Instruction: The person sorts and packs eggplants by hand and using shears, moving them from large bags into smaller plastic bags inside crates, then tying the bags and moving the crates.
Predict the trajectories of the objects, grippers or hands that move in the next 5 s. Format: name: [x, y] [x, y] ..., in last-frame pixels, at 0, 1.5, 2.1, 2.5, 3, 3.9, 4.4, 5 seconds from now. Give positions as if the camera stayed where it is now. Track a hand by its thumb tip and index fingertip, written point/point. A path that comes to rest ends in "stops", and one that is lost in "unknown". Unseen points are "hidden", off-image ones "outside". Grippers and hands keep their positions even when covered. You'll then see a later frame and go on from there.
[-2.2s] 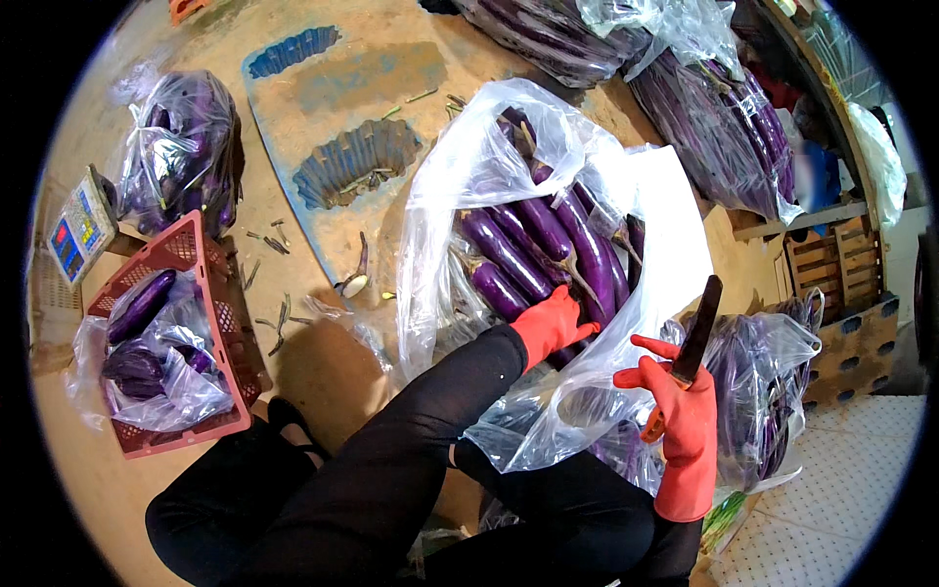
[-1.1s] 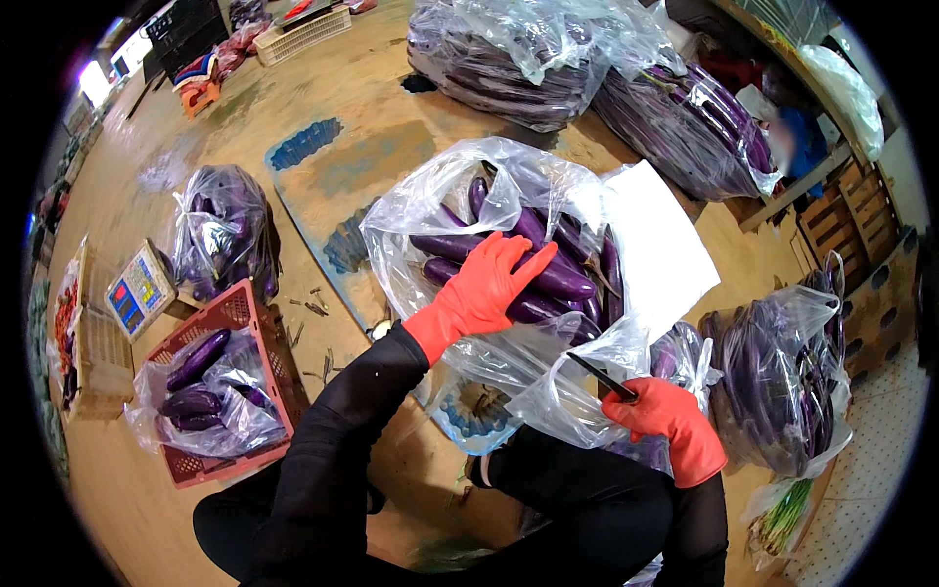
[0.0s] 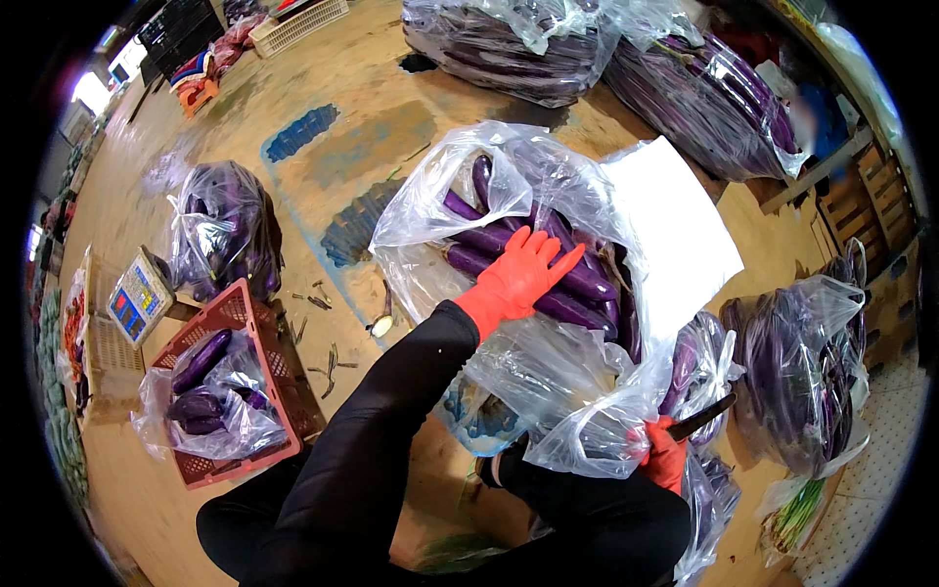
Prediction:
knife with orange handle: [684, 427] [419, 470] [401, 471] [434, 450] [394, 459] [400, 460] [383, 497] [551, 246]
long purple eggplant: [528, 291] [117, 494] [264, 449] [258, 447] [276, 458] [247, 479] [221, 476] [264, 448]
long purple eggplant: [536, 260] [124, 498] [317, 467] [359, 458] [314, 468] [251, 516] [220, 528] [265, 496]
large open plastic bag of eggplants: [531, 291] [491, 375] [491, 375] [491, 375] [491, 375] [491, 375] [491, 375] [546, 268]
left hand: [530, 306]/[578, 246] [109, 503]/[92, 369] [233, 406]/[255, 368] [212, 401]/[249, 382] [233, 403]/[278, 384] [218, 451]/[275, 411] [195, 458]/[248, 412] [224, 424]/[276, 402]
right hand: [649, 428]/[650, 434] [371, 493]/[388, 445] [399, 510]/[364, 466] [441, 489]/[387, 455] [389, 479]/[361, 462] [365, 465]/[381, 453] [359, 530]/[382, 495] [542, 260]/[546, 234]

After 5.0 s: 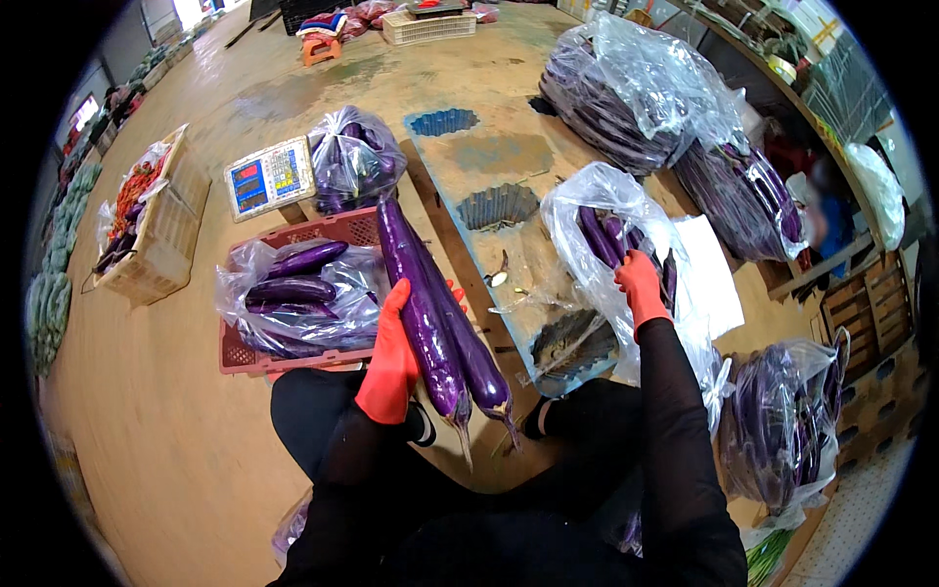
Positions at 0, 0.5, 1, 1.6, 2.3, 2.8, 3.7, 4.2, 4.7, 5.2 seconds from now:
knife with orange handle: [624, 260] [560, 285] [568, 298] stops
long purple eggplant: [423, 313] [425, 314] [426, 277] [389, 266] [255, 329] [255, 329] hidden hidden hidden hidden
long purple eggplant: [458, 323] [461, 302] [364, 265] [337, 264] [231, 287] [247, 283] hidden hidden hidden hidden
large open plastic bag of eggplants: [624, 267] [610, 272] [601, 274] stops
small clear handled bag of eggplants: [301, 296] [301, 296] [301, 296] [313, 308] [266, 310] [303, 312] [282, 285] [292, 295] stops
left hand: [396, 282]/[441, 285] [407, 289]/[444, 292] [428, 253]/[386, 249] [256, 281]/[246, 265] [174, 271]/[197, 267] [173, 269]/[198, 265] [116, 263]/[133, 260] [156, 307]/[155, 294] [306, 310]/[293, 257] [562, 403]/[572, 379]
right hand: [616, 267]/[619, 253] [551, 299]/[557, 292] [438, 319]/[428, 273] [419, 307]/[403, 261] [275, 308]/[265, 280] [429, 261]/[433, 264] [382, 180]/[375, 179] [389, 227]/[364, 192] [615, 223]/[620, 198] [644, 277]/[644, 270]

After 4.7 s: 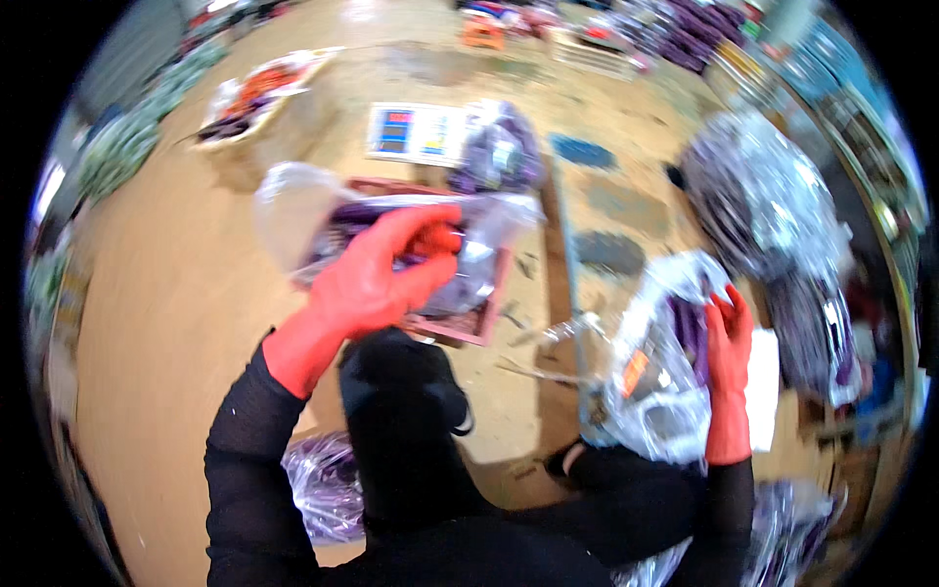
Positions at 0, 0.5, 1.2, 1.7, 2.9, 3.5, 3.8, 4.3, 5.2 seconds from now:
thick purple eggplant: hidden [692, 342] [696, 339] [701, 335] [598, 341] [575, 320] [595, 303] [601, 264] [400, 247]
small clear handled bag of eggplants: [396, 247] [396, 247] [396, 247] [396, 247] [396, 247] [396, 247] [396, 247] [396, 247] [377, 254]
left hand: [438, 273]/[443, 219] [602, 448]/[617, 430] [579, 414]/[593, 394] [555, 410]/[569, 385] [605, 339]/[619, 338] [566, 290]/[598, 321] [589, 307]/[595, 306] [347, 212]/[272, 180] [245, 212]/[250, 217]
right hand: [708, 307]/[719, 287] [703, 365]/[705, 358] [688, 374]/[700, 373] [684, 379]/[718, 360] [576, 432]/[625, 392] [548, 415]/[601, 368] [537, 392]/[582, 358] [593, 396]/[629, 327] [435, 265]/[446, 243]

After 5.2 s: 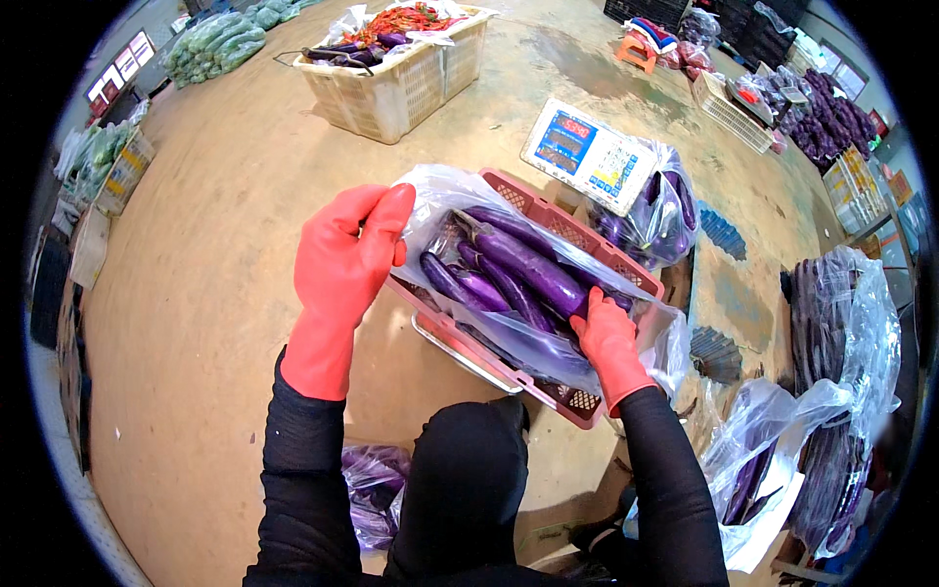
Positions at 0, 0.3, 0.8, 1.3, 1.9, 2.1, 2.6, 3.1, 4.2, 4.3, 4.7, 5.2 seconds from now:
thick purple eggplant: [531, 269] [540, 276] [548, 281] [548, 281] [548, 281] [548, 281] [548, 281] [530, 270] [642, 278] [693, 251] [643, 350] [647, 387]
small clear handled bag of eggplants: [516, 279] [525, 281] [533, 289] [533, 289] [533, 289] [533, 289] [519, 282] [516, 285] [527, 287] [545, 299] stops
left hand: [402, 201]/[403, 204] [408, 199]/[400, 177] [671, 514]/[687, 494] [646, 522]/[665, 502] [634, 333]/[583, 240] [461, 225]/[339, 152] [404, 224]/[420, 215] [453, 256]/[436, 196] [373, 215]/[336, 167] [452, 231]/[392, 131] [709, 411]/[686, 314] [676, 450]/[655, 369]
right hand: [578, 321]/[597, 301] [589, 355]/[598, 338] [648, 490]/[651, 469] [805, 483]/[805, 476] [713, 425]/[712, 409] [680, 358]/[678, 341] [666, 328]/[678, 293] [557, 318]/[580, 285] [652, 359]/[683, 312] [670, 354]/[700, 309] [775, 401]/[772, 382] [720, 471]/[717, 473]

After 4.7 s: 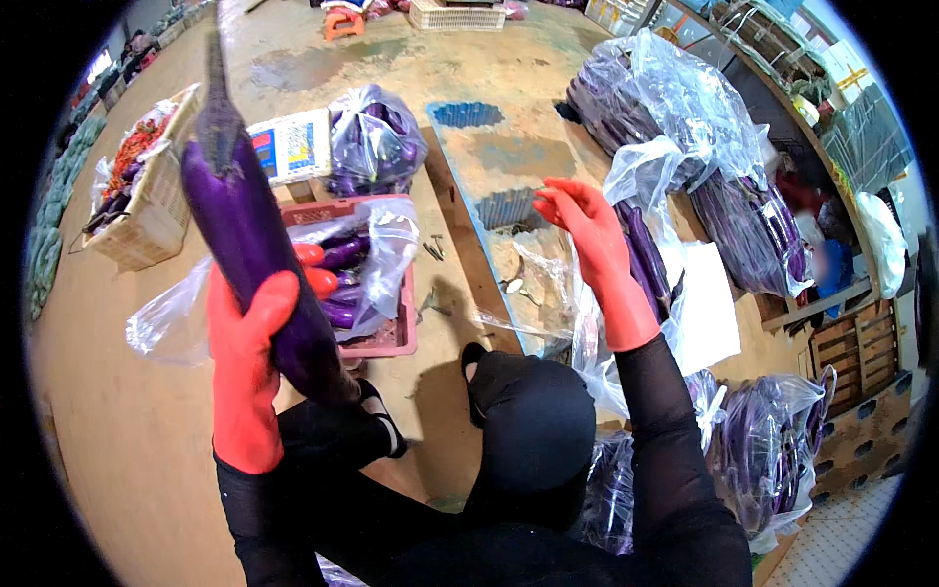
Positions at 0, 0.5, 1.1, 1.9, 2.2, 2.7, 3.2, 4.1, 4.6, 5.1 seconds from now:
knife with orange handle: hidden hidden [638, 293] [567, 275] [566, 269] [609, 249] [561, 256] hidden hidden [583, 313]
thick purple eggplant: [261, 271] [354, 288] [415, 357] [446, 342] [447, 345] [431, 415] [282, 278] stops
large open plastic bag of eggplants: [634, 271] [625, 281] [620, 258] stops
small clear handled bag of eggplants: [323, 274] [323, 274] [323, 274] [323, 274] [323, 274] [323, 274] [323, 274] [323, 274] [290, 299] [310, 291]
left hand: [284, 275]/[272, 221] [391, 319]/[365, 269] [438, 365]/[419, 306] [489, 342]/[460, 307] [482, 342]/[459, 302] [536, 450]/[553, 346] [331, 304]/[346, 258] [178, 360]/[104, 321] [181, 336]/[151, 326] [172, 326]/[129, 302]
right hand: [544, 202]/[533, 191] [601, 299]/[603, 303] [618, 312]/[620, 302] [556, 283]/[569, 268] [577, 285]/[582, 279] [635, 240]/[592, 232] [599, 235]/[565, 235] [609, 296]/[622, 287] [338, 260]/[355, 238] [332, 274]/[367, 251]

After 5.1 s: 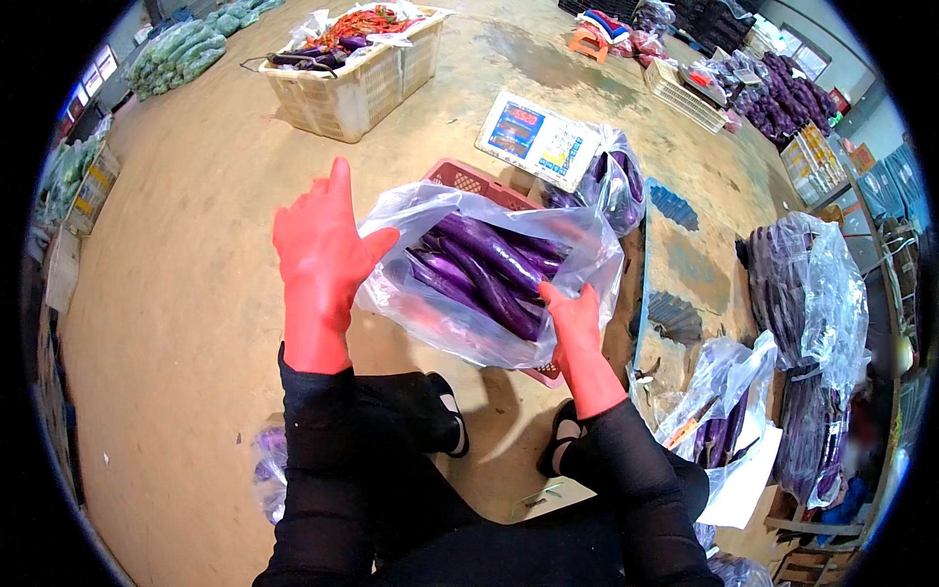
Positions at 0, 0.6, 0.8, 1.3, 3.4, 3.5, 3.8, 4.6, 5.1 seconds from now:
small clear handled bag of eggplants: [484, 271] [500, 262] [502, 253] [504, 268] [487, 260] [489, 261] [479, 265] [494, 275] [494, 271]
left hand: [380, 228]/[343, 167] [404, 130]/[434, 126] [371, 99]/[419, 100] [549, 190]/[538, 161] [508, 214]/[526, 236] [512, 217]/[528, 238] [516, 260]/[525, 251] [490, 309]/[488, 303] [474, 240]/[485, 271]
right hand: [544, 285]/[574, 282] [648, 225]/[622, 226] [677, 202]/[639, 197] [584, 214]/[558, 207] [518, 292]/[519, 276] [517, 297]/[515, 283] [550, 247]/[541, 254] [579, 215]/[571, 213] [579, 196]/[580, 201]

